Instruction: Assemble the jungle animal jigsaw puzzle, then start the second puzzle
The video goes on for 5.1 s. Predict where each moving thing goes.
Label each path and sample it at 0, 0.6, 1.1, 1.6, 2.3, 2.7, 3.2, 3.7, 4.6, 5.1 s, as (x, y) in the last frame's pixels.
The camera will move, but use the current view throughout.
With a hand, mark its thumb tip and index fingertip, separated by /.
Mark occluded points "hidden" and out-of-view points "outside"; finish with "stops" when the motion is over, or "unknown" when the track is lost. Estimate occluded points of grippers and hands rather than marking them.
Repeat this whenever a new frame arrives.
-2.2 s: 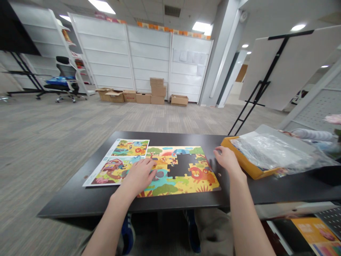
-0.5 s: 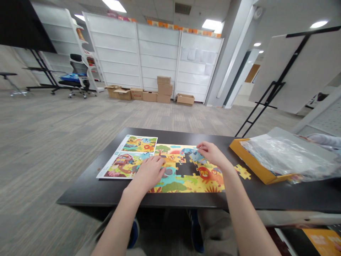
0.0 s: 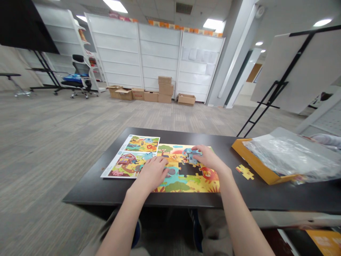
light blue and yellow jigsaw piece: (192, 155) (192, 158) (192, 158) (196, 156) (196, 156) (195, 156) (194, 157) (197, 155) (202, 157) (202, 157)
right hand: (194, 156)/(191, 152) (195, 165)/(192, 155) (199, 164)/(193, 154) (195, 163)/(198, 152) (199, 162)/(194, 151) (192, 161)/(195, 151) (198, 165)/(196, 152) (199, 162)/(198, 152) (211, 160)/(203, 155) (207, 162)/(203, 162)

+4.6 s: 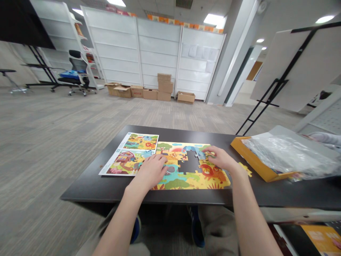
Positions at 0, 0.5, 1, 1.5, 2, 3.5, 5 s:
yellow jigsaw piece: (246, 169) (246, 169) (241, 167) (237, 165) (230, 161) (188, 160) (196, 164)
left hand: (166, 166)/(166, 164) (166, 166)/(166, 164) (166, 166)/(166, 164) (166, 166)/(166, 164) (166, 165)/(166, 165) (184, 164)/(187, 154) (191, 168)/(191, 171)
right hand: (210, 158)/(202, 153) (206, 160)/(201, 160) (213, 156)/(209, 154) (236, 171)/(232, 164) (231, 167)/(233, 161) (188, 156)/(187, 154) (199, 166)/(193, 160)

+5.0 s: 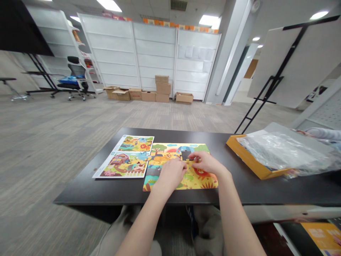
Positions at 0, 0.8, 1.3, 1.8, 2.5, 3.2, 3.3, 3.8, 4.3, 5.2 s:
blue elephant jigsaw piece: (144, 156) (144, 156) (142, 157) (177, 160) (188, 152) (185, 154) stops
jigsaw piece with dark bird: hidden hidden hidden hidden hidden hidden hidden (134, 165) (136, 166) (144, 155)
left hand: (185, 169)/(185, 171) (135, 156)/(134, 155) (144, 162)/(142, 154) (174, 169)/(178, 157) (172, 167)/(173, 162) (159, 158)/(161, 156) (149, 154)/(152, 154) (125, 161)/(126, 161) (141, 167)/(139, 162) (143, 153)/(138, 149)
right hand: (194, 166)/(188, 160) (189, 159)/(188, 158) (189, 156)/(187, 157) (185, 155)/(185, 155) (188, 152)/(193, 146) (188, 155)/(187, 151) (187, 156)/(186, 153) (184, 158)/(184, 155) (186, 158)/(185, 155) (186, 156)/(186, 153)

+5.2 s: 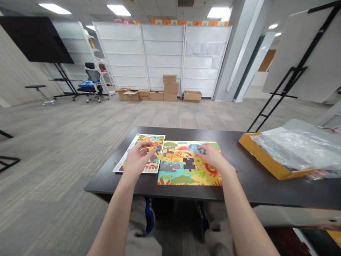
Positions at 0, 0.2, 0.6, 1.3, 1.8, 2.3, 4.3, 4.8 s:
jigsaw piece with dark bird: (158, 151) (179, 154) (189, 157) (189, 162) (190, 162) (193, 148) stops
jungle animal jigsaw puzzle: (191, 162) (191, 162) (191, 162) (191, 162) (191, 162) (192, 163) (197, 149) (197, 149)
left hand: (158, 150)/(152, 146) (176, 151)/(172, 148) (186, 152)/(185, 149) (186, 168)/(189, 164) (186, 167)/(189, 168) (183, 177)/(183, 166) unknown
right hand: (197, 153)/(196, 151) (190, 153)/(188, 151) (190, 155)/(188, 154) (190, 160)/(192, 160) (195, 164)/(192, 163) (194, 173)/(192, 163) unknown

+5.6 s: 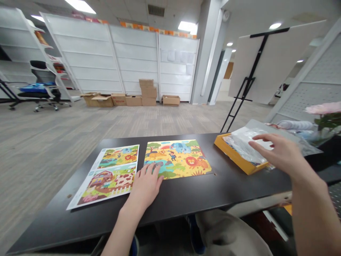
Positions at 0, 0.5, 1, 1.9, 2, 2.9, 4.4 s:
empty clear plastic bag: (252, 144) (252, 144) (264, 135) (306, 102) (287, 103) hidden (158, 145)
orange puzzle box with white lid: (242, 156) (242, 156) (242, 156) (242, 156) (242, 156) (243, 153) (181, 163)

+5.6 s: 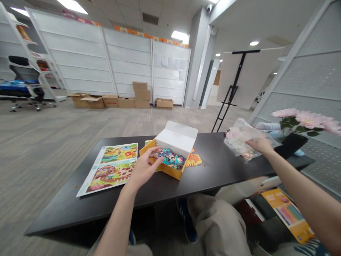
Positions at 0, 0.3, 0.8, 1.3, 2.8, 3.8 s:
empty clear plastic bag: (243, 137) (241, 137) (236, 140) stops
orange puzzle box with white lid: (168, 158) (168, 158) (168, 159) (164, 154) (150, 163) hidden
left hand: (162, 157)/(160, 149) (158, 160)/(157, 154) (156, 168)/(155, 160) (155, 161)/(155, 158) (133, 155)/(130, 151) unknown
right hand: (247, 140)/(251, 143) (254, 140)/(266, 139) (245, 134)/(251, 128) (177, 169)/(179, 166) (173, 159)/(175, 162) (147, 157)/(151, 153)

